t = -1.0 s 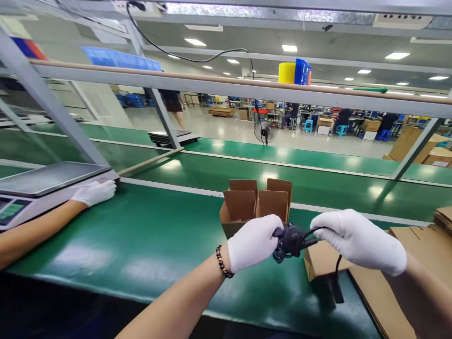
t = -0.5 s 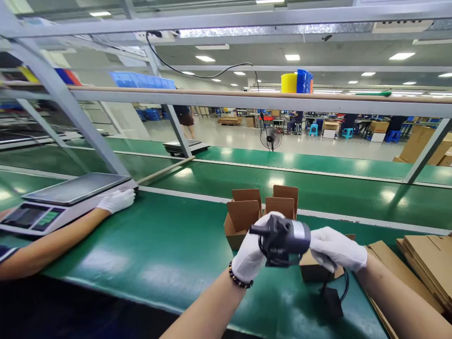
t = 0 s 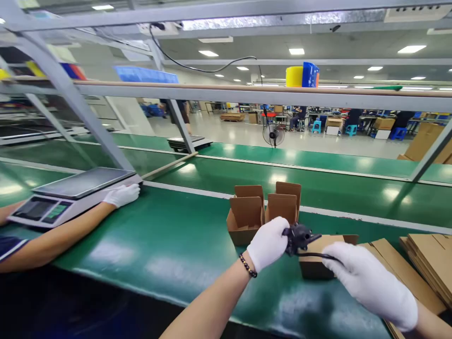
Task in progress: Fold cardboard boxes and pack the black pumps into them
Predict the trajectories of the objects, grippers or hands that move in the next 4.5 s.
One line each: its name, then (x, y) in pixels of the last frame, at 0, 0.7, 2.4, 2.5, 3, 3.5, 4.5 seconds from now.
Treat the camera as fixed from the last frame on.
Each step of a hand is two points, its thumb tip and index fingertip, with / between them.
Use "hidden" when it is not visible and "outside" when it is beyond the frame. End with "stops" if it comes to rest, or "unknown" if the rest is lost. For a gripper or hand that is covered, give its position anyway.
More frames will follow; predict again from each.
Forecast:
black pump with cable and adapter: (298, 238) (323, 299) (285, 256) (290, 257) (293, 251) (310, 253) (293, 248)
small brown cardboard box: (321, 257) (321, 257) hidden (290, 248) (287, 228) (287, 228) (284, 237)
left hand: (282, 236)/(287, 238) (305, 287)/(309, 287) unknown
right hand: (325, 261)/(325, 270) (344, 307)/(340, 294) (289, 268)/(291, 255) (304, 281)/(303, 252) (330, 293)/(322, 278) (332, 266)/(325, 247) (306, 242)/(302, 230)

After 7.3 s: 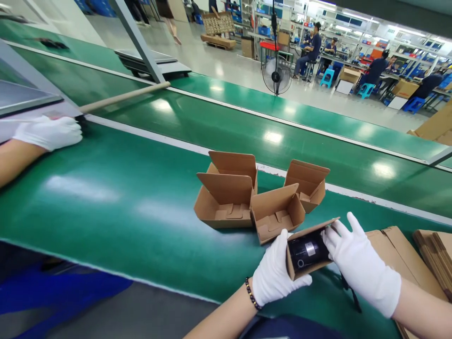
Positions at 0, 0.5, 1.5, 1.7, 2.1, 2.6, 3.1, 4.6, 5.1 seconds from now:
black pump with cable and adapter: (308, 251) (311, 257) (314, 267) (318, 258) (318, 256) (330, 266) (350, 282) hidden hidden
small brown cardboard box: (310, 250) (315, 257) (328, 266) (351, 269) (351, 269) (351, 269) (351, 269) (332, 237) (332, 238)
left hand: (307, 284)/(283, 233) (310, 286)/(289, 233) (308, 285)/(296, 240) (311, 297)/(321, 287) (329, 327)/(325, 324) (384, 337)/(369, 311) (371, 270)/(374, 252) (315, 255)/(303, 223) (317, 261)/(305, 224)
right hand: (339, 249)/(326, 239) (344, 253)/(332, 245) (321, 273)/(308, 266) (337, 267)/(327, 267) (336, 262)/(334, 257) (336, 262)/(334, 254) (362, 258)/(345, 237) (321, 266)/(318, 262) (323, 255)/(318, 254)

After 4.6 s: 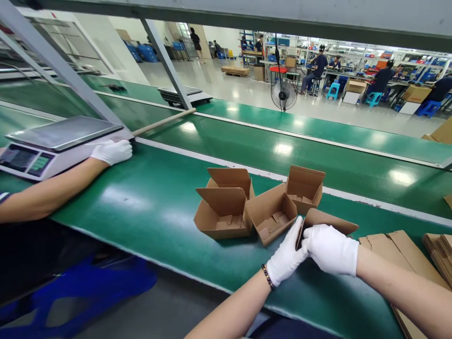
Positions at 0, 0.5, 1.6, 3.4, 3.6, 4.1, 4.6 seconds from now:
black pump with cable and adapter: hidden hidden (320, 248) (344, 251) (344, 251) (336, 244) (333, 245)
small brown cardboard box: (326, 233) (327, 234) (326, 242) (343, 248) (341, 245) (338, 241) hidden
left hand: (308, 247)/(300, 221) (311, 253)/(302, 222) (311, 238)/(303, 218) (329, 241)/(332, 234) (326, 241)/(324, 225) (333, 264)/(314, 218) unknown
right hand: (313, 256)/(312, 255) (316, 247)/(312, 247) (315, 247)/(318, 243) (380, 258)/(376, 239) (356, 247)/(361, 231) (352, 255)/(340, 247) (348, 256)/(337, 242)

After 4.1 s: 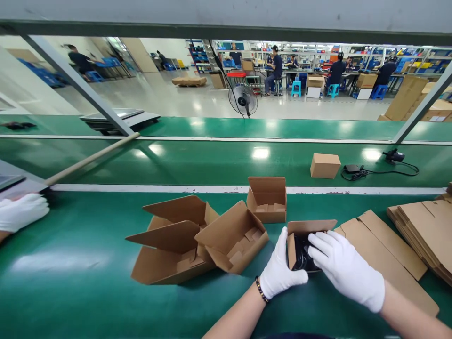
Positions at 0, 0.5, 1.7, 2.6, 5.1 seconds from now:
right hand: (321, 260)/(308, 255) (319, 261)/(307, 249) (318, 258)/(293, 238) (309, 252)/(304, 241) unknown

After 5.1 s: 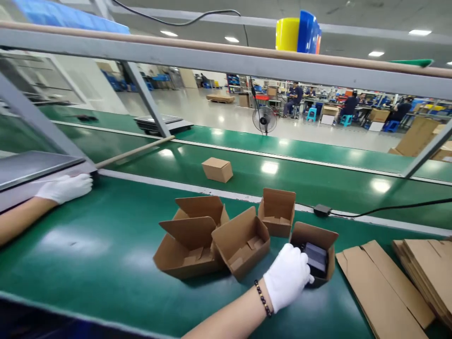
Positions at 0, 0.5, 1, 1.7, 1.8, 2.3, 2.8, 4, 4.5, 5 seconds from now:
black pump with cable and adapter: (311, 259) (311, 261) (308, 262) (308, 262) (308, 262) (300, 268) (305, 269) hidden (313, 265) (312, 262)
black pump with cable and adapter: hidden hidden (354, 226) (364, 234) stops
left hand: (315, 279)/(302, 277) (312, 278)/(302, 283) (301, 271)/(279, 235) (296, 263)/(290, 236) (294, 265)/(289, 238) (296, 270)/(290, 239) (295, 256)/(289, 235) (293, 261)/(289, 241) (307, 270)/(307, 250) (300, 255)/(295, 235)

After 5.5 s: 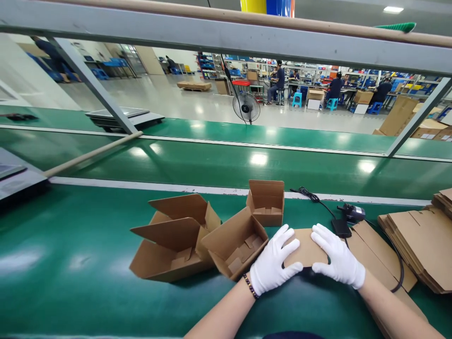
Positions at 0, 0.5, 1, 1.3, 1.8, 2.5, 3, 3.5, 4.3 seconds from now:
small brown cardboard box: (306, 249) (300, 247) (294, 237) (303, 167) (296, 173) stops
black pump with cable and adapter: (352, 214) (352, 214) (352, 214) (352, 214) (352, 214) (335, 224) (255, 210) (249, 246) (301, 313)
left hand: (297, 266)/(298, 243) (290, 256)/(299, 244) (280, 249)/(276, 230) (296, 259)/(300, 248) (291, 252)/(298, 246) (327, 234)/(325, 215) (248, 227)/(247, 205) (240, 265)/(257, 229) (280, 299)/(284, 298)
right hand: (315, 269)/(313, 236) (312, 264)/(306, 247) (302, 256)/(294, 218) (317, 181)/(314, 166) (331, 190)/(340, 193) (367, 219)/(364, 217) (331, 281)/(326, 255) (338, 245)/(333, 222) (291, 254)/(287, 253)

